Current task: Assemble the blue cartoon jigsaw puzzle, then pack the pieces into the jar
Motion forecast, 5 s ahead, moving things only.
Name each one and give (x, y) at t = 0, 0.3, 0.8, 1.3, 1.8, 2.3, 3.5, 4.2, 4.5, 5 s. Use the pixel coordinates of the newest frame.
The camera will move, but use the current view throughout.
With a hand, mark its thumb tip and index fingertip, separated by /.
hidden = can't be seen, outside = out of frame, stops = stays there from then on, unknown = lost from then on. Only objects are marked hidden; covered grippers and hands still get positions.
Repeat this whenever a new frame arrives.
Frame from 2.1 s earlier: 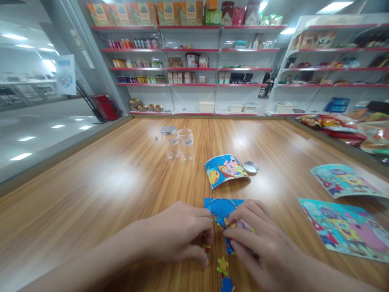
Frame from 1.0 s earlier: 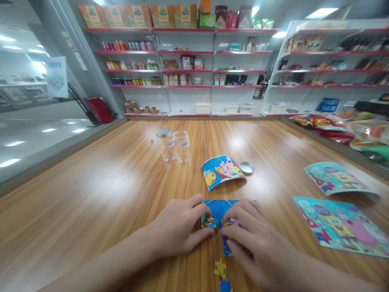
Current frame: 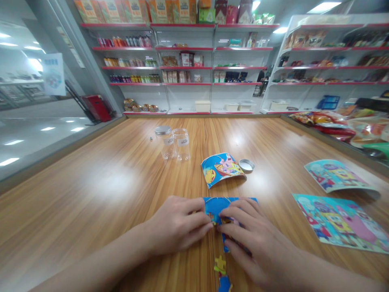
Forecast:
yellow and blue puzzle piece: (212, 221) (204, 225) (191, 231) stops
yellow and teal puzzle piece: hidden hidden (169, 231) (169, 231) (168, 231) (171, 230) hidden (210, 221) stops
left hand: (208, 225)/(206, 227) (207, 246)/(207, 243) (163, 212)/(155, 210) (176, 224)/(173, 217) (166, 228)/(166, 224) (164, 230)/(164, 230) (173, 233)/(175, 228) (208, 219)/(216, 217) (209, 226)/(215, 221) (212, 229)/(207, 229)

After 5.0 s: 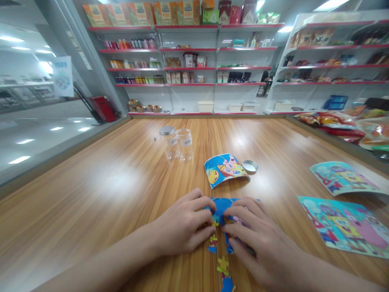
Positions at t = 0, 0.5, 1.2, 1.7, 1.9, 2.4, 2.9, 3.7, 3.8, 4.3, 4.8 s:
red, yellow and blue puzzle piece: (213, 243) (213, 243) (213, 243) (213, 243) (213, 243) (213, 243) (213, 243) (208, 261) stops
left hand: (215, 230)/(211, 230) (217, 228)/(219, 227) (199, 209)/(212, 209) (189, 193)/(197, 195) (189, 196)/(199, 197) (191, 211)/(197, 212) (184, 220)/(191, 217) (186, 221)/(190, 218) (187, 223)/(188, 220) (191, 245)/(200, 228) (185, 229)/(197, 218)
right hand: (234, 236)/(224, 237) (233, 236)/(222, 236) (234, 235)/(224, 235) (236, 233)/(226, 233) (236, 233)/(222, 220) (232, 242)/(218, 218) (232, 241)/(218, 218) outside/(210, 252) outside/(211, 251) outside/(213, 247) (232, 264)/(217, 237)

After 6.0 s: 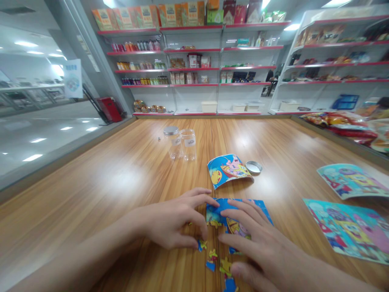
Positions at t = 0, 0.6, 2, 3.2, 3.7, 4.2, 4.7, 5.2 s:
left hand: (198, 251)/(207, 243) (202, 253)/(208, 243) (199, 258)/(212, 233) (193, 239)/(200, 228) (174, 229)/(173, 221) (210, 260)/(217, 257) (213, 261)/(218, 253) (212, 265)/(217, 252)
right hand: (234, 266)/(221, 243) (236, 244)/(227, 235) (237, 243)/(231, 240) (239, 253)/(229, 255) (236, 266)/(225, 262) (237, 263)/(228, 263) (242, 259)/(229, 264) (243, 261)/(230, 266)

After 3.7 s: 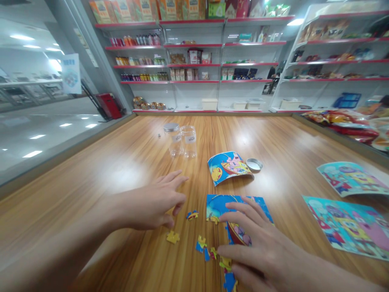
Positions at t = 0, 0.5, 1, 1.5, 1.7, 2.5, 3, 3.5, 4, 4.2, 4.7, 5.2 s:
red, yellow and blue puzzle piece: (210, 254) (210, 254) (213, 253) (215, 252) (216, 253) (200, 262) stops
yellow patterned puzzle piece: (225, 263) (225, 261) (225, 260) (225, 262) (225, 263) (224, 254) (223, 254) (225, 256) (218, 243) (218, 243) (221, 244) (223, 232)
left hand: (174, 225)/(173, 216) (210, 254)/(217, 252) (213, 256)/(217, 248) (212, 259)/(216, 247) (213, 260)/(214, 245) (168, 243)/(169, 226) (192, 236)/(195, 230) (225, 259)/(221, 252) (213, 250)/(226, 239) (215, 248)/(224, 243) (218, 246)/(220, 243) (217, 232)/(220, 229)
right hand: (235, 260)/(225, 257) (237, 258)/(228, 257) (241, 253)/(229, 259) (242, 255)/(230, 260) (238, 258)/(229, 262) (236, 249)/(227, 251) (231, 256)/(229, 253) (243, 229)/(235, 234) stops

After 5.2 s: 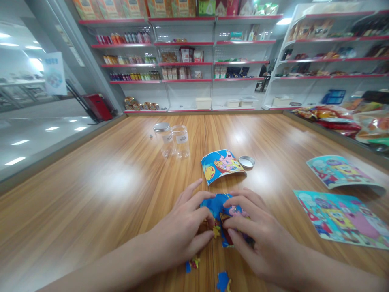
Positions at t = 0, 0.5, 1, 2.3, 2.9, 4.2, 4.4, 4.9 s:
yellow patterned puzzle piece: (216, 231) (215, 225) (214, 225) (215, 225) (214, 225) (210, 225) stops
left hand: (211, 232)/(213, 228) (201, 221)/(215, 215) (199, 223)/(214, 231) (195, 227)/(219, 236) (220, 238)/(218, 220) (203, 224)/(208, 228) (202, 225)/(209, 227) (189, 227)/(217, 214)
right hand: (234, 228)/(228, 234) (234, 229)/(223, 230) (233, 231)/(222, 232) (233, 229)/(221, 231) (233, 230)/(222, 230) (232, 236)/(215, 229) stops

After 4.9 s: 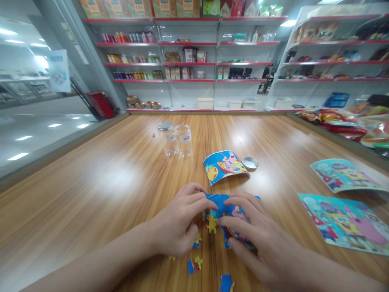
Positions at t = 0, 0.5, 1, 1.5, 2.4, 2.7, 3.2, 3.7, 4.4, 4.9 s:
yellow and blue puzzle piece: (198, 242) (198, 242) (198, 242) (196, 235) (200, 234) (201, 236) (201, 232) (197, 235) stops
mostly blue puzzle piece: (227, 282) (227, 282) (226, 290) (226, 274) stops
left hand: (191, 227)/(221, 215) (188, 215)/(212, 212) (185, 200)/(200, 204) (197, 241)/(195, 233) (197, 240)/(196, 234) (194, 240)/(198, 236) (193, 235)/(194, 235) (190, 236)/(192, 234) (161, 230)/(162, 227) (172, 264)/(176, 247)
right hand: (235, 237)/(221, 230) (237, 235)/(224, 231) (237, 278)/(221, 281) (238, 246)/(226, 247) (237, 241)/(224, 241) (237, 243)/(224, 242) (238, 261)/(226, 263) (236, 269)/(227, 270) (239, 244)/(229, 248) (239, 244)/(228, 247)

